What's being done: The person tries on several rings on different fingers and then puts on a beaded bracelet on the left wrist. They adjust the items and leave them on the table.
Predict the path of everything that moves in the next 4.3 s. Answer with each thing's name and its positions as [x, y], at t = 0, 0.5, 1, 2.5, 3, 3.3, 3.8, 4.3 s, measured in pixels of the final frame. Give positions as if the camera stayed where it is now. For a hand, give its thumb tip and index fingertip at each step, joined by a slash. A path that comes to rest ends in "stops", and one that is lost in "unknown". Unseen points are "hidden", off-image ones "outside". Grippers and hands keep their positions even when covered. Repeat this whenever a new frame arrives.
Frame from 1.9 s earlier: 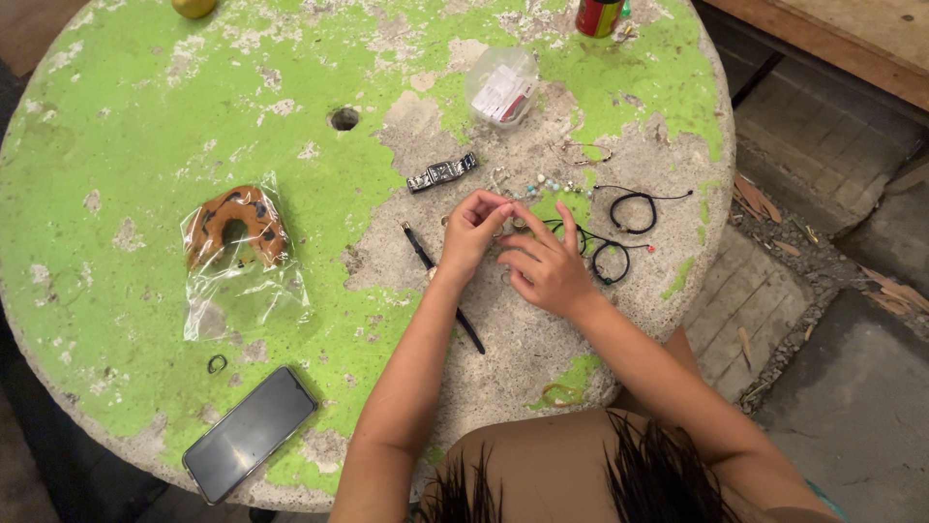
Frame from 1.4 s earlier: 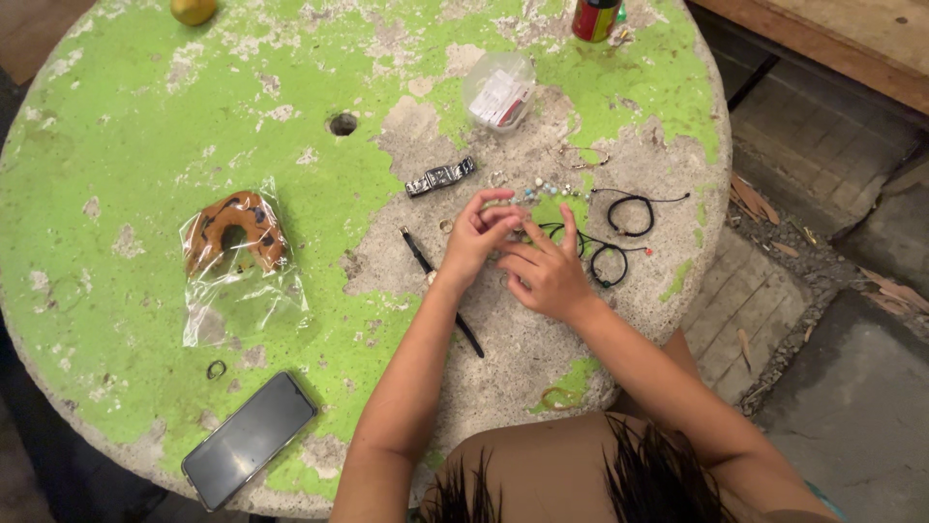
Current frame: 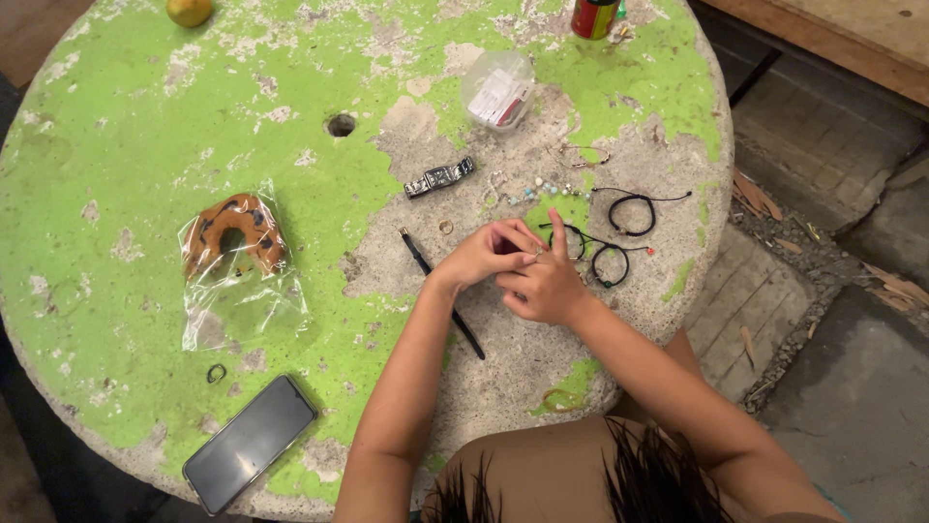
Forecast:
left hand: [533, 262]/[536, 254] [534, 261]/[539, 253] [502, 213]/[506, 197] [525, 275]/[537, 256] [524, 271]/[530, 254] [518, 269]/[526, 253] [477, 227]/[476, 210] [454, 217]/[448, 205]
right hand: [506, 289]/[507, 283] [503, 291]/[499, 279] [503, 279]/[498, 265] [520, 316]/[504, 308] [514, 320]/[497, 309] [514, 323]/[496, 311] [536, 275]/[523, 273] [522, 253]/[509, 249]

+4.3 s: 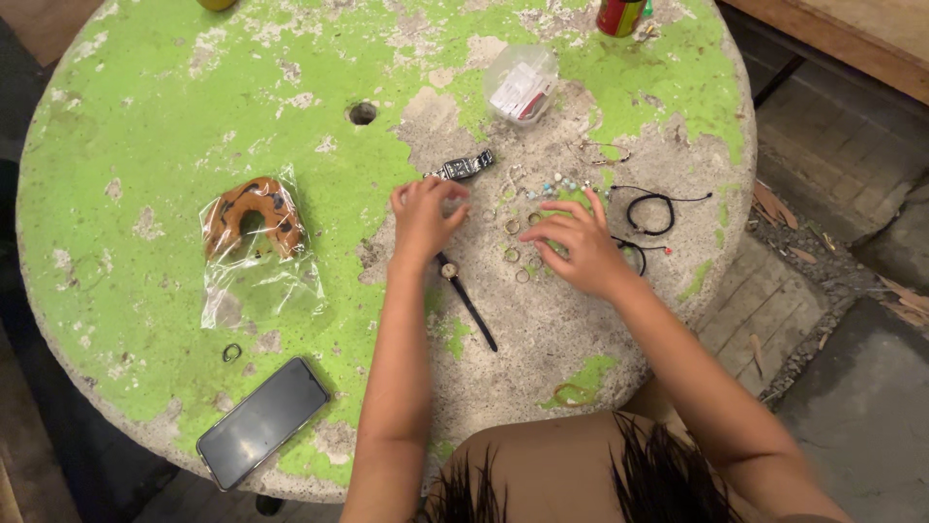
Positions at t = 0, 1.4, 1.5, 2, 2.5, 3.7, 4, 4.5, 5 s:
gold ring: hidden [575, 197] [573, 198] [582, 209] [564, 210] [539, 216] stops
left hand: [470, 209]/[464, 196] [536, 227]/[568, 201] [538, 226]/[571, 202] [551, 232]/[573, 211] [551, 236]/[576, 206] [553, 215]/[557, 166] [547, 216]/[558, 168] [577, 224]/[538, 160] [574, 224]/[551, 162]
right hand: [537, 246]/[524, 242] [573, 209]/[582, 205] [570, 210]/[582, 204] [578, 221]/[572, 200] [566, 227]/[565, 180] [547, 217]/[537, 205] [544, 223]/[537, 214] [586, 185]/[571, 185] [570, 194]/[556, 196]

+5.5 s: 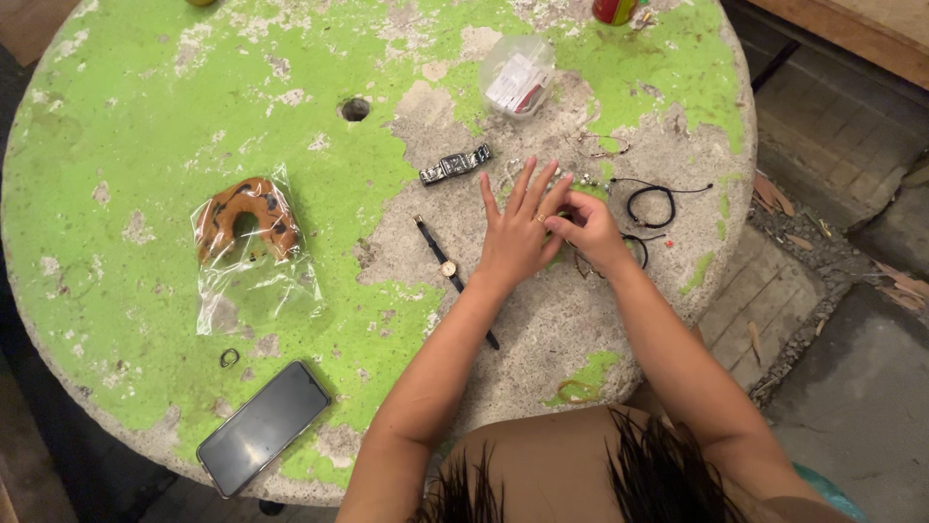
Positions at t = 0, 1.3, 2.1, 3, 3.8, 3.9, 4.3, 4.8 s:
gold ring: [540, 218] hidden hidden hidden hidden hidden [478, 234] [478, 234]
slim gold ring: hidden hidden hidden hidden hidden hidden [504, 255] [547, 222]
left hand: [561, 228]/[570, 178] [558, 238]/[571, 210] [556, 238]/[570, 210] [565, 257]/[583, 223] [458, 199]/[456, 181] stops
right hand: [549, 222]/[544, 205] [550, 213]/[545, 204] [538, 230]/[539, 222] [554, 201]/[552, 201] [485, 238]/[480, 225] [487, 235]/[481, 224] [550, 235]/[548, 229] [544, 234]/[542, 226]

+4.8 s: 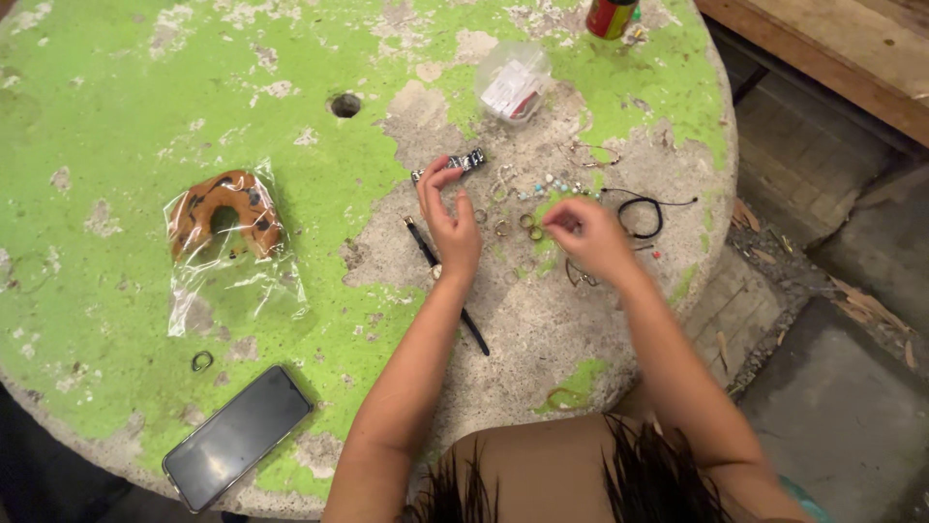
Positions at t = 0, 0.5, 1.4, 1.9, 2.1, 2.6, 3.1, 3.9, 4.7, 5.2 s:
slim gold ring: [546, 224] [560, 210] [538, 245] [543, 251] [547, 242] [543, 236] [540, 241] [539, 239] [528, 237] [523, 248]
left hand: [462, 195]/[459, 176] [557, 233]/[547, 207] [521, 202]/[514, 196] [504, 254]/[506, 234] [506, 259]/[507, 249] [536, 239]/[534, 234] [534, 244]/[540, 241] [551, 297]/[539, 203] [443, 224]/[513, 182] [452, 224]/[521, 183]
right hand: [542, 235]/[541, 227] [564, 207]/[566, 197] [544, 255]/[540, 246] [545, 257]/[548, 249] [549, 249]/[551, 241] [551, 248]/[549, 230] [544, 255]/[542, 235] [544, 240]/[542, 235] [538, 235]/[533, 220] [532, 246]/[526, 243]

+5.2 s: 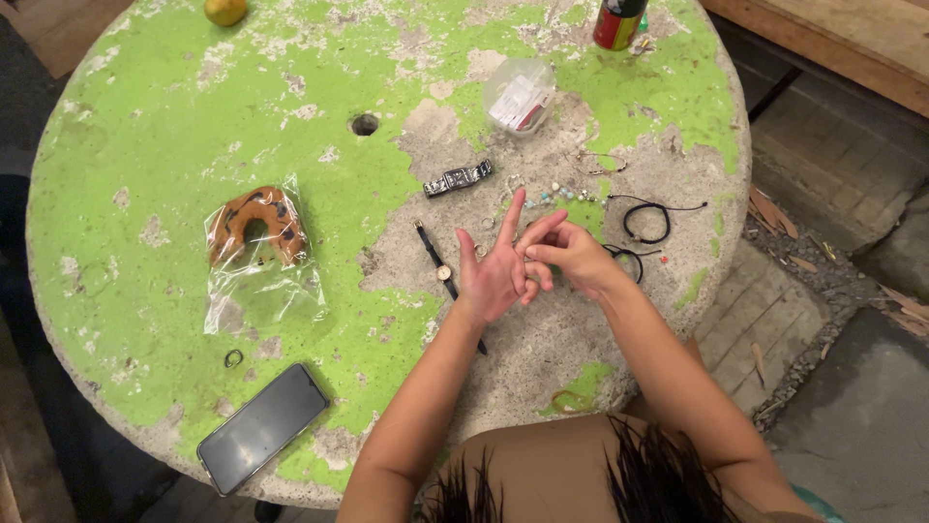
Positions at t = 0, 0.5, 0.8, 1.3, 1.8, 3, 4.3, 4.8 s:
slim gold ring: [523, 253] [520, 255] [520, 258] [501, 245] [484, 232] [524, 252] [527, 247] hidden
left hand: [449, 229]/[518, 190] [451, 230]/[519, 192] [453, 229]/[524, 192] [450, 222]/[511, 195] [515, 240]/[508, 189] [556, 264]/[563, 217] [563, 276]/[572, 222] [564, 277]/[573, 223]
right hand: [530, 251]/[526, 247] [527, 256]/[527, 253] [524, 262]/[525, 259] [532, 244]/[523, 234] [523, 293]/[524, 270] [529, 257]/[530, 256] [529, 248]/[529, 241] [532, 245]/[532, 242]

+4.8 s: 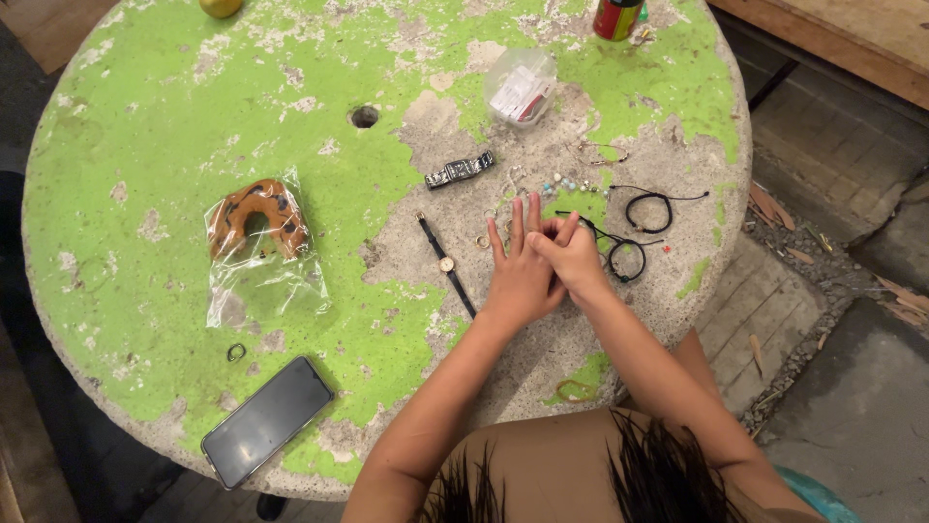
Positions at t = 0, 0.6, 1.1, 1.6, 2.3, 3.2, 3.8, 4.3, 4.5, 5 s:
slim gold ring: hidden hidden hidden hidden hidden hidden [541, 233] [517, 216] [519, 217] [525, 224]
left hand: [566, 269]/[575, 214] [564, 270]/[579, 217] [563, 272]/[581, 217] [564, 274]/[577, 215] [567, 270]/[580, 239] [500, 233]/[492, 207] [543, 243]/[535, 235] [511, 223]/[509, 224] [513, 222]/[511, 218] [516, 225]/[529, 214]
right hand: [534, 237]/[534, 234] [534, 231]/[535, 231] [537, 231]/[537, 232] [537, 231]/[537, 232] [560, 207]/[558, 204] [525, 280]/[526, 267] [546, 235]/[555, 228] [533, 269]/[523, 264] [532, 271]/[521, 265] [529, 277]/[521, 268]

